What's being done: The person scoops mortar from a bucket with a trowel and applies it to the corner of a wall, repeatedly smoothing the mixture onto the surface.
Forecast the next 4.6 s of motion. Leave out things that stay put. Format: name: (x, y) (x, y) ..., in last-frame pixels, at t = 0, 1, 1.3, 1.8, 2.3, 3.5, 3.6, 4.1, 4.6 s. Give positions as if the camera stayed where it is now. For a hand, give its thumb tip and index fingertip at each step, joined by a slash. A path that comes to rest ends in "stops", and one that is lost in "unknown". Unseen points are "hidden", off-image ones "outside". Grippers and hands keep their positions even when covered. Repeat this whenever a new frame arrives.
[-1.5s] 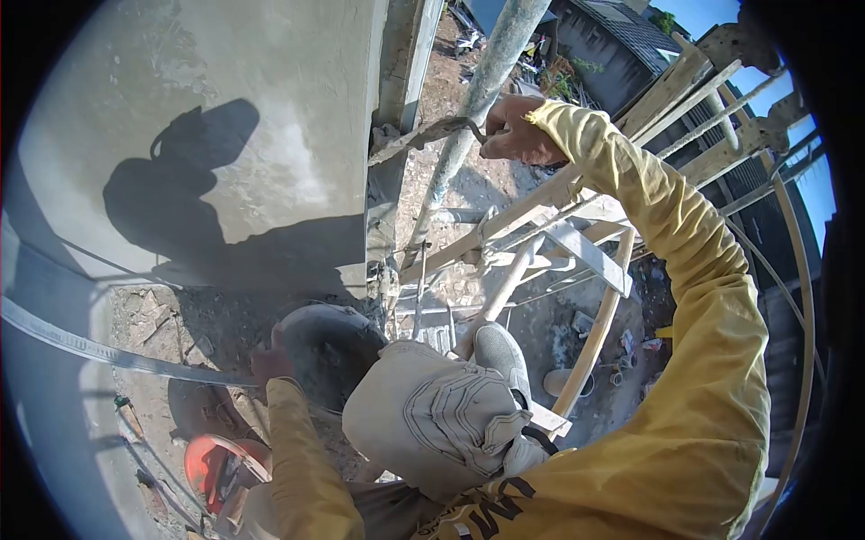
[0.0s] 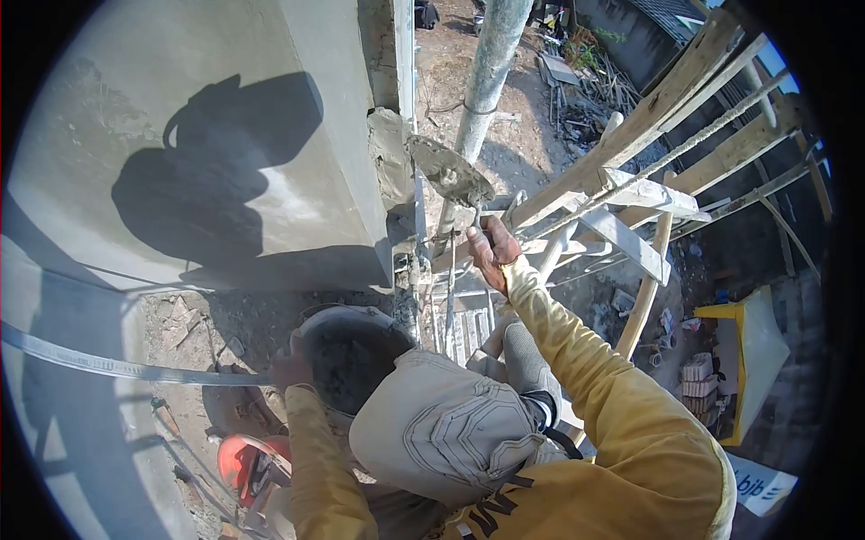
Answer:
steel mortar trowel: (459, 182) (441, 189) (433, 162) (476, 234) (364, 348) (400, 353) (395, 349) (401, 394) (395, 377)
gray mortar bucket: (351, 362) (352, 362) (354, 360) (353, 361) (366, 370) (380, 365) (379, 366) (369, 372) (368, 370)
left hand: (296, 331)/(285, 349) (299, 331)/(288, 350) (301, 328)/(289, 343) (295, 332)/(282, 352) (316, 332)/(305, 348) (335, 355)/(329, 356) (332, 360)/(327, 358) (317, 360)/(314, 382) (313, 361)/(316, 382)
right hand: (471, 234)/(475, 232) (445, 238)/(451, 236) (438, 225)/(451, 214) (475, 298)/(483, 285) (436, 368)/(433, 355) (420, 346)/(440, 346) (420, 350)/(434, 344) (430, 390)/(438, 390) (424, 379)/(429, 374)

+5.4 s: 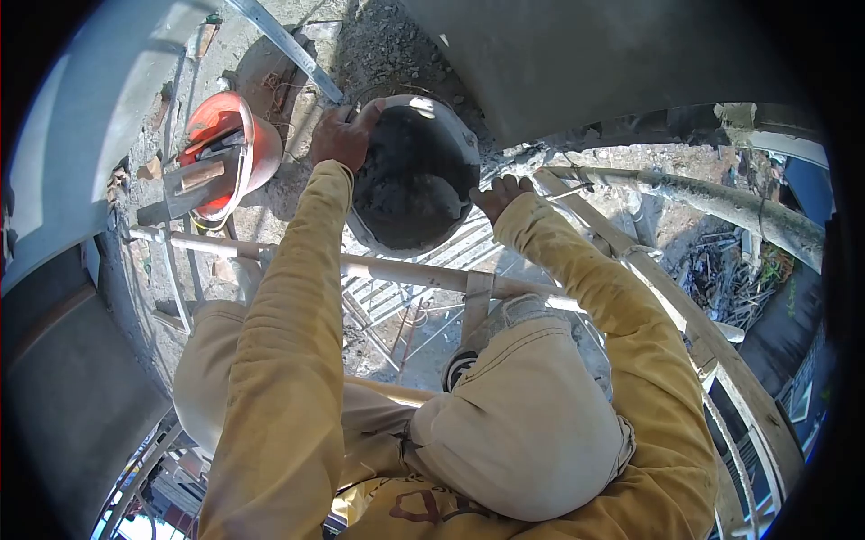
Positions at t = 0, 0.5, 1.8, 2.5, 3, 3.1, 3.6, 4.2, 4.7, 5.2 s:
steel mortar trowel: (441, 198) (434, 210) (786, 239) hidden (771, 279) (732, 223) (700, 138) (670, 166) (709, 154) (712, 143)
gray mortar bucket: (408, 175) (426, 173) (411, 165) (394, 161) (395, 151) (389, 149) stops
left hand: (383, 105)/(356, 120) (409, 97)/(374, 107) (381, 83)/(353, 101) (381, 77)/(356, 78) (387, 70)/(358, 69) (381, 73)/(355, 71) (372, 76)/(352, 75) (365, 71)/(353, 72) (375, 69)/(353, 75) (371, 68)/(352, 73)
right hand: (493, 212)/(478, 194) (487, 225)/(468, 208) (764, 366)/(785, 312) unknown

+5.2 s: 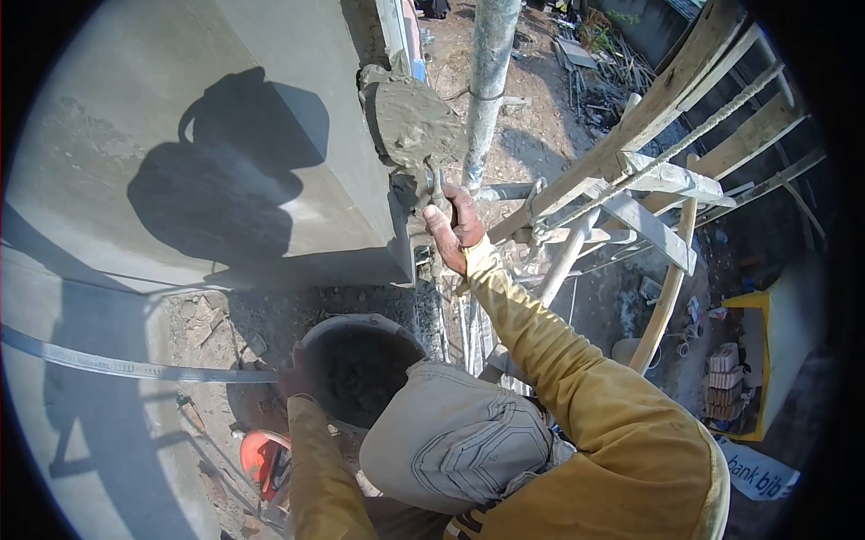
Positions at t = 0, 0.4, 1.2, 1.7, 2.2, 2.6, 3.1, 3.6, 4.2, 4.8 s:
steel mortar trowel: (420, 134) (415, 139) (457, 152) (429, 124) (437, 309) (361, 358) (393, 388) (419, 388) (435, 374) (413, 351)
gray mortar bucket: (361, 371) (359, 372) (359, 373) (356, 372) (369, 370) (372, 373) (374, 374) (376, 377) (381, 371) (378, 367)
left hand: (298, 343)/(295, 356) (301, 349)/(295, 350) (300, 347)/(292, 361) (297, 345)/(294, 357) (302, 343)/(295, 357) (314, 340)/(302, 353) (324, 338)/(313, 352) (338, 331)/(324, 342) (344, 322)/(333, 327) (326, 320)/(318, 329)
right hand: (425, 214)/(439, 192) (423, 211)/(437, 188) (464, 219)/(478, 198) (442, 196)/(461, 169) (478, 343)/(475, 311) (397, 371)/(388, 353) (413, 383)/(415, 376) (401, 392)/(418, 396) (417, 368)/(417, 360) (448, 349)/(427, 334)

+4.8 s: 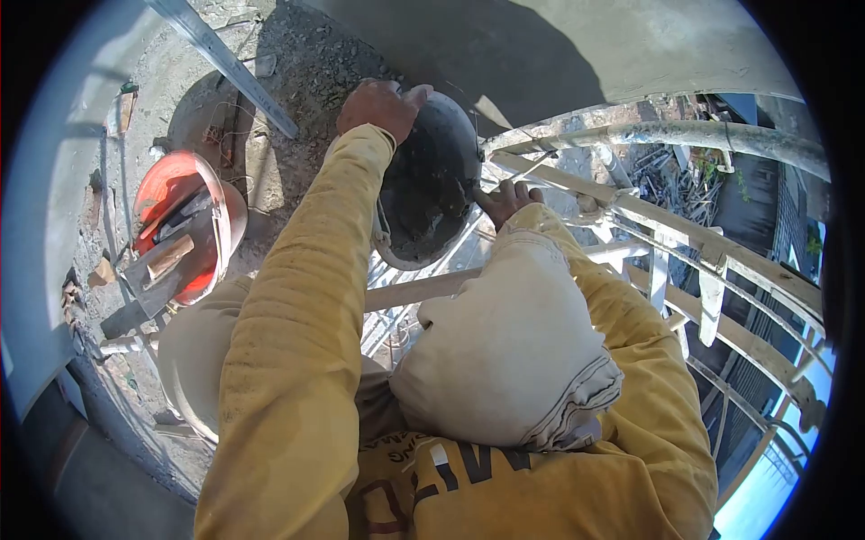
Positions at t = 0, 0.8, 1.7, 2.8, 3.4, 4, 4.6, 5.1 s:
steel mortar trowel: (449, 197) (452, 196) (802, 155) hidden (795, 176) (753, 121) (771, 153) hidden
gray mortar bucket: (419, 181) (419, 172) (414, 159) (413, 164) stops
left hand: (428, 88)/(391, 90) (402, 79)/(361, 83) (408, 78)/(359, 83) (410, 80)/(367, 84) (402, 76)/(359, 81) (402, 74)/(354, 82) (401, 77)/(351, 86) (403, 77)/(358, 84)
right hand: (486, 225)/(476, 194) (510, 246)/(498, 212) (818, 259)/(818, 221) unknown

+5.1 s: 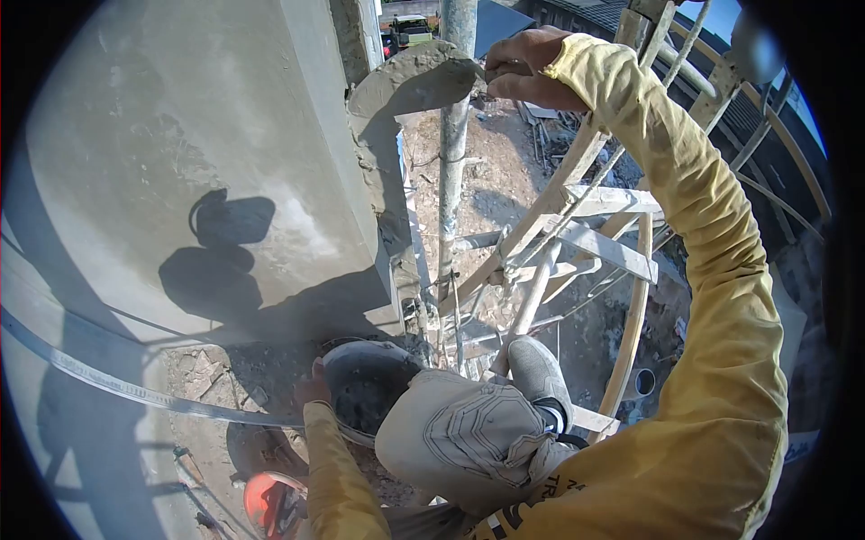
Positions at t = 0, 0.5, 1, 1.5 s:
steel mortar trowel: (430, 78) (462, 114) (397, 162) (422, 194)
right hand: (499, 92)/(494, 69) (500, 180)/(496, 173) (424, 222)/(424, 212) (460, 232)/(464, 215)

